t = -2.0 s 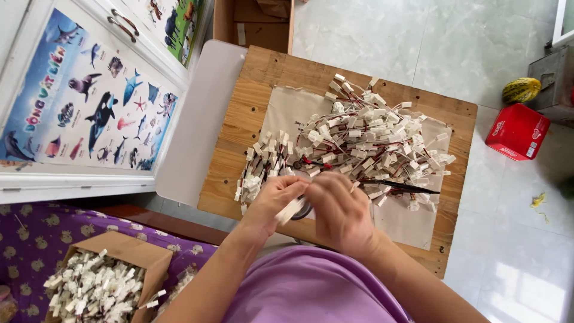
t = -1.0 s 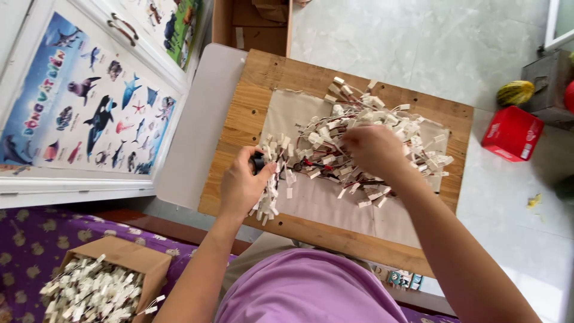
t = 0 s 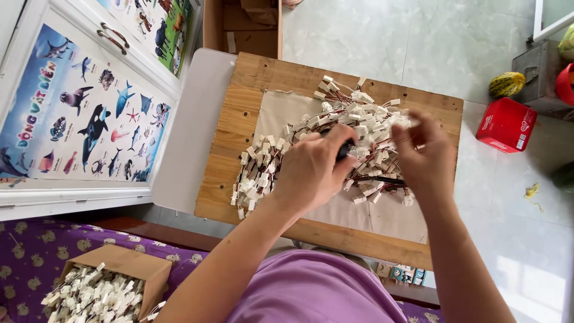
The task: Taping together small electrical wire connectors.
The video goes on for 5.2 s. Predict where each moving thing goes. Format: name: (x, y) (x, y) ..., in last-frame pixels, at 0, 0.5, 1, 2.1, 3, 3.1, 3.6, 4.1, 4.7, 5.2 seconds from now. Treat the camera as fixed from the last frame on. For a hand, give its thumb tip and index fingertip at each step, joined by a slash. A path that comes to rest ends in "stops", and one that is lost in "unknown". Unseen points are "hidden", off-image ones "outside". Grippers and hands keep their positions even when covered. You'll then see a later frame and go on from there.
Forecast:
black electrical tape roll: (344, 149) (268, 148) (296, 180) (310, 169) (322, 186) (313, 188) (298, 202) (281, 197) (267, 171) (240, 155)
wire lead with white connectors: (372, 146) (295, 158) (308, 172) (319, 177) (318, 168) (309, 175) (302, 188) (296, 192) (290, 182) (278, 173)
left hand: (353, 159)/(345, 139) (283, 156)/(277, 139) (297, 187)/(272, 136) (294, 141)/(279, 112) (332, 220)/(294, 146) (315, 202)/(284, 164) (304, 203)/(308, 173) (275, 186)/(286, 186) (288, 171)/(276, 160) (266, 151)/(243, 144)
right hand: (388, 130)/(387, 123) (308, 164)/(308, 159) (317, 178)/(318, 177) (319, 190)/(317, 189) (342, 177)/(332, 178) (334, 185)/(325, 188) (311, 197)/(308, 189) (306, 201)/(301, 198) (289, 194)/(284, 195) (337, 169)/(341, 171)

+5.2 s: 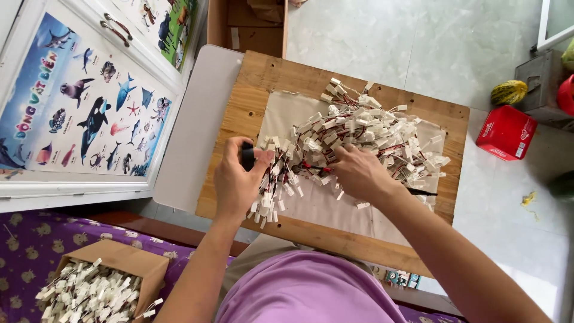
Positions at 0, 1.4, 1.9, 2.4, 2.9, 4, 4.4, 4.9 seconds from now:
black electrical tape roll: (248, 156) (295, 157) (272, 163) (309, 185) (311, 187) (324, 172) (325, 187) (327, 183)
wire lead with white connectors: hidden (322, 163) (302, 167) (314, 174) (317, 174) (320, 188) (314, 177) (321, 175)
left hand: (274, 152)/(250, 145) (314, 158)/(301, 144) (287, 163)/(276, 154) (312, 184)/(280, 138) (313, 182)/(284, 138) (324, 168)/(295, 102) (297, 172)/(276, 131) (327, 201)/(300, 166)
right hand: (343, 172)/(346, 175) (354, 166)/(340, 133) (314, 174)/(316, 173) (323, 184)/(324, 182) (325, 184)/(329, 189) (326, 201)/(325, 209) (341, 190)/(336, 199) (348, 186)/(340, 197)

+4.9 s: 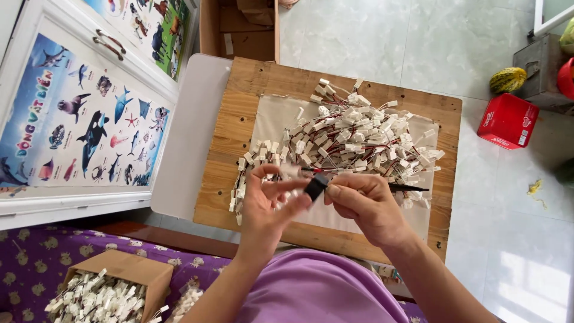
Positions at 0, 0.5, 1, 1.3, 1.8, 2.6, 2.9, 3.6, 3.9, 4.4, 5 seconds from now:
black electrical tape roll: (315, 188) (301, 204) (275, 202) (270, 177) (236, 164) (333, 175) (353, 181) (320, 142) (271, 151) (266, 159) (304, 186)
wire lead with white connectors: (309, 179) (309, 187) (308, 184) (309, 184) (267, 201) hidden hidden hidden hidden hidden hidden
wire lead with white connectors: hidden hidden hidden hidden hidden (370, 159) (376, 158) (346, 155) (304, 163) (298, 170) (309, 176)
left hand: (315, 206)/(287, 172) (311, 201)/(312, 177) (276, 190)/(286, 194) (274, 172)/(279, 165) (256, 165)/(243, 155) (356, 183)/(341, 161) (369, 191)/(363, 171) (343, 153)/(331, 128) (288, 162)/(280, 141) (282, 168)/(275, 152) (306, 189)/(273, 143)
right hand: (336, 189)/(330, 200) (313, 193)/(312, 183) (311, 194)/(311, 180) (312, 192)/(307, 191) (328, 153)/(317, 147) (386, 125)/(380, 132) (394, 139)/(386, 145) (354, 161)/(342, 162) (311, 162)/(302, 173) (304, 176)/(307, 173) (317, 187)/(319, 184)

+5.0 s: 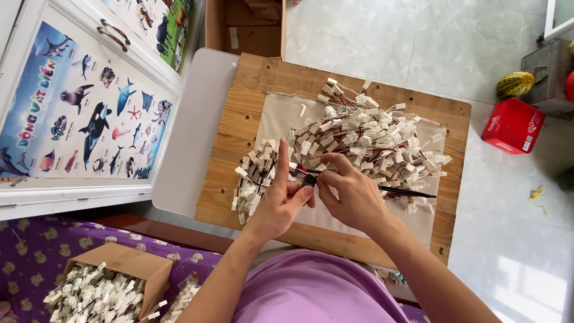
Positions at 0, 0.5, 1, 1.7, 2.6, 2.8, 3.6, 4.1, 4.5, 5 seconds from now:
black electrical tape roll: (308, 185) (305, 183) (310, 172) (321, 177) (295, 208) (292, 226) (266, 169) (286, 164) (267, 151) (270, 156)
wire lead with white connectors: (312, 175) (315, 176) (318, 176) (329, 186) (308, 193) (289, 220) (288, 195) hidden hidden hidden
wire lead with white connectors: hidden hidden hidden hidden hidden hidden hidden (346, 169) (304, 163) (298, 167)
left hand: (309, 189)/(277, 140) (315, 173)/(284, 132) (309, 168)/(284, 115) (288, 140)/(291, 110) (304, 199)/(299, 204) (297, 203)/(304, 210) (288, 175)/(277, 158) (307, 164)/(290, 151) (284, 155)/(277, 145) (290, 161)/(279, 146)
right hand: (320, 186)/(322, 184) (323, 190)/(318, 184) (320, 198)/(316, 193) (329, 200)/(326, 207) (316, 195)/(318, 191) (304, 210)/(300, 203) (305, 198)/(295, 187) (345, 175)/(355, 174) (312, 172)/(307, 157) (309, 175)/(308, 171)

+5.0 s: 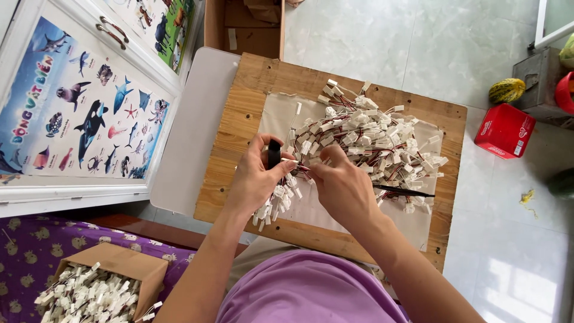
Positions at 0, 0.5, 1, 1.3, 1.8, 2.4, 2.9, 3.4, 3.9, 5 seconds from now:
black electrical tape roll: (274, 154) (306, 190) (310, 188) (309, 188) (326, 169) (338, 174) (327, 189) (339, 201) (316, 198) (289, 170)
wire lead with white connectors: (301, 166) (315, 176) (318, 175) (317, 177) (320, 184) (344, 182) (315, 181) (343, 181) (319, 183) (311, 176)
left hand: (294, 160)/(282, 145) (306, 195)/(283, 141) (312, 177)/(286, 133) (316, 172)/(289, 132) (315, 165)/(295, 104) (335, 189)/(311, 101) (285, 171)/(279, 133) (346, 239)/(318, 171) (318, 204)/(322, 174) (309, 174)/(298, 157)
right hand: (312, 174)/(311, 170) (322, 187)/(325, 188) (322, 189)/(322, 189) (322, 184)/(319, 184) (328, 195)/(326, 195) (337, 183)/(336, 187) (343, 196)/(338, 203) (353, 185)/(343, 190) (325, 200)/(327, 185) (315, 194)/(305, 189)

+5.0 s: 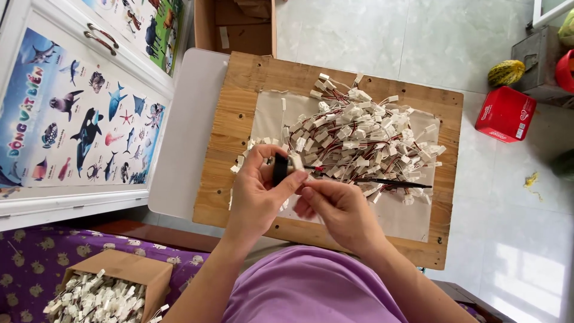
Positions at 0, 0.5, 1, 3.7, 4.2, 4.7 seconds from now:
black electrical tape roll: (280, 170) (326, 127) (409, 130) (158, 168) (147, 174) (244, 242)
thin wire with white connector: hidden hidden hidden (130, 161) (112, 178) hidden
left hand: (299, 173)/(288, 156) (333, 137)/(330, 119) (397, 141)/(426, 129) (171, 174)/(149, 163) (160, 174)/(143, 170) (260, 234)/(244, 226)
right hand: (308, 192)/(298, 188) (362, 272)/(341, 239) (480, 289)/(471, 260) unknown

